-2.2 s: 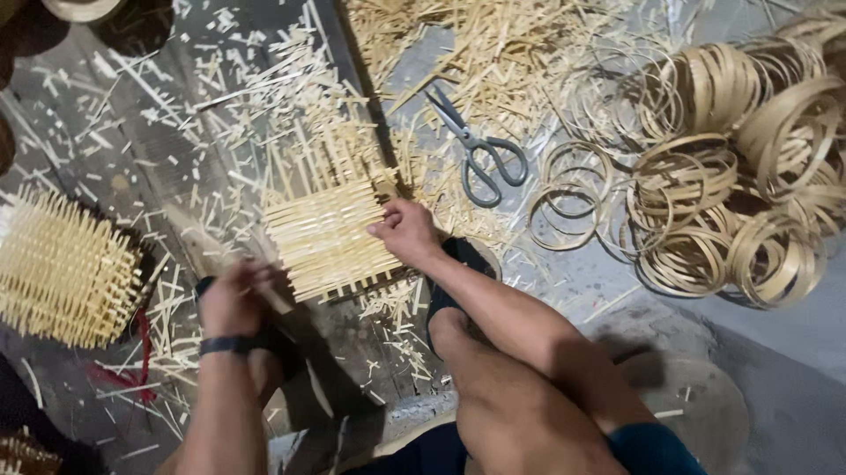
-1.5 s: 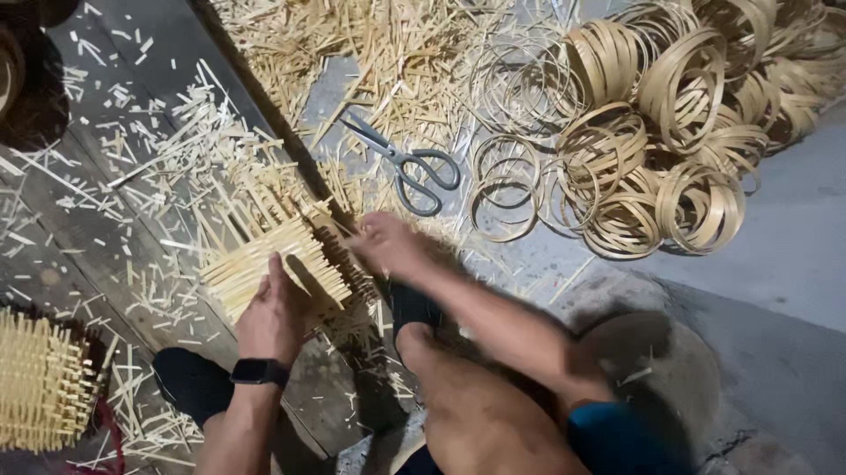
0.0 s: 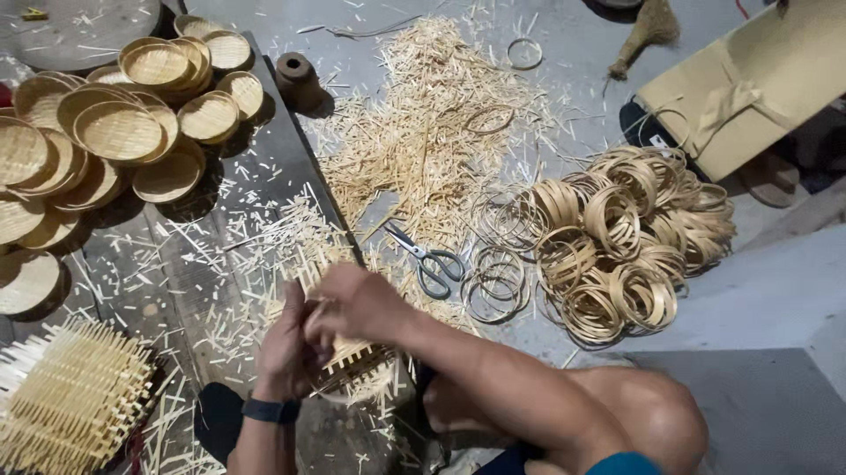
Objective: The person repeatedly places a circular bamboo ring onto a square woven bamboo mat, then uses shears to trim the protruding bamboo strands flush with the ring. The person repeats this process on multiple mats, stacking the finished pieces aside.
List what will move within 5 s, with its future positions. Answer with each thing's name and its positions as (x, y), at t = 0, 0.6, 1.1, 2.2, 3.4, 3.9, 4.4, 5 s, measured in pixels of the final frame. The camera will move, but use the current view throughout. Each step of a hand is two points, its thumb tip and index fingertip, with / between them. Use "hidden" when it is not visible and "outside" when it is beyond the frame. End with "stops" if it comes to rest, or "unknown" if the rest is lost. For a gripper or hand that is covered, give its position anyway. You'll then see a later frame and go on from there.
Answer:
square woven bamboo mat: (341, 330) (325, 323) (326, 327) (334, 320) (334, 322) (348, 308) (338, 305) (339, 312)
thin bamboo ring: (354, 367) (333, 339) (329, 331) (334, 323) (338, 326) (345, 311) (335, 311) (336, 317)
left hand: (284, 292)/(322, 322) (284, 313)/(278, 328) (276, 307)/(290, 320) (306, 339)/(297, 337) (305, 339)/(298, 337) (325, 282)/(324, 281) (319, 287)/(318, 298) (320, 295)/(315, 293)
right hand: (310, 316)/(319, 296) (348, 283)/(357, 304) (360, 288)/(351, 307) (357, 307)/(362, 301) (361, 306)/(365, 302) (344, 343)/(350, 357) (350, 291)/(356, 286) (369, 266)/(369, 273)

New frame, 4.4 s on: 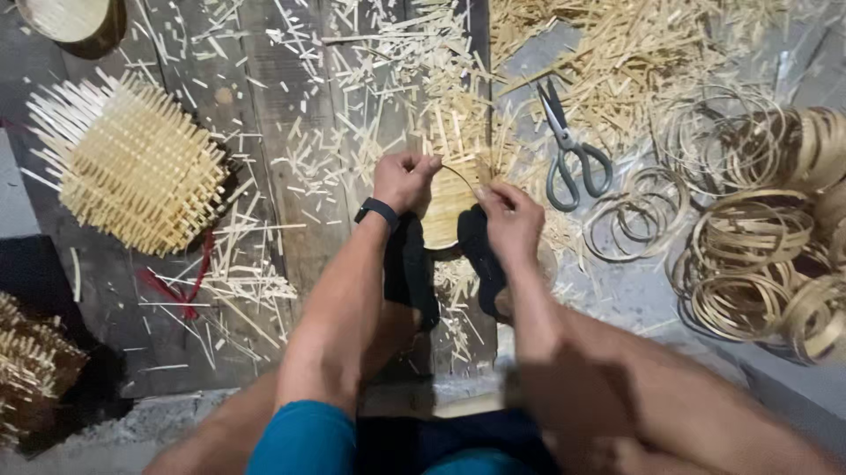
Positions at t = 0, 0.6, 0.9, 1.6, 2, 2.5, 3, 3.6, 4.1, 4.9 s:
square woven bamboo mat: (451, 198) (448, 206) (458, 160) (436, 197) (441, 191) (448, 198) (454, 201) (458, 206) (456, 206) (452, 211)
gray-handled metal shears: (567, 144) (567, 144) (567, 144) (558, 172) (550, 215) (512, 206) (519, 198) (505, 195) (502, 196) (496, 196)
left hand: (436, 165)/(427, 176) (435, 178)/(428, 171) (443, 195)/(449, 195) (439, 215)/(439, 171) (449, 210)/(448, 165) (471, 204)/(436, 176) (472, 223)/(459, 183) (477, 237)/(481, 193) (465, 232)/(459, 186) (460, 239)/(467, 199)
right hand: (478, 194)/(486, 189) (514, 170)/(508, 177) (659, 145)/(664, 151) (560, 213)/(577, 193) (535, 238)/(558, 239) (530, 228)/(542, 212) (544, 206)/(553, 197) (529, 211)/(543, 191) (530, 212)/(543, 195) (520, 210)/(535, 190)

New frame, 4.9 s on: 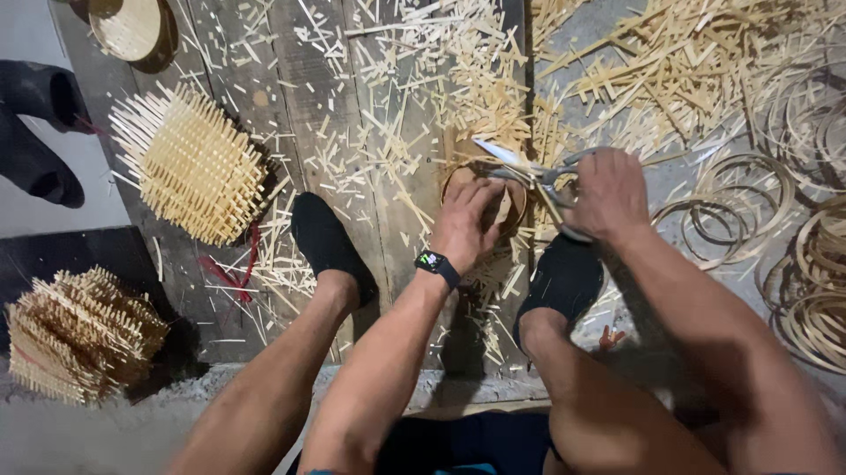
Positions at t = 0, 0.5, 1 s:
left hand: (493, 228)/(500, 186) (472, 244)/(499, 204) (489, 243)/(495, 207)

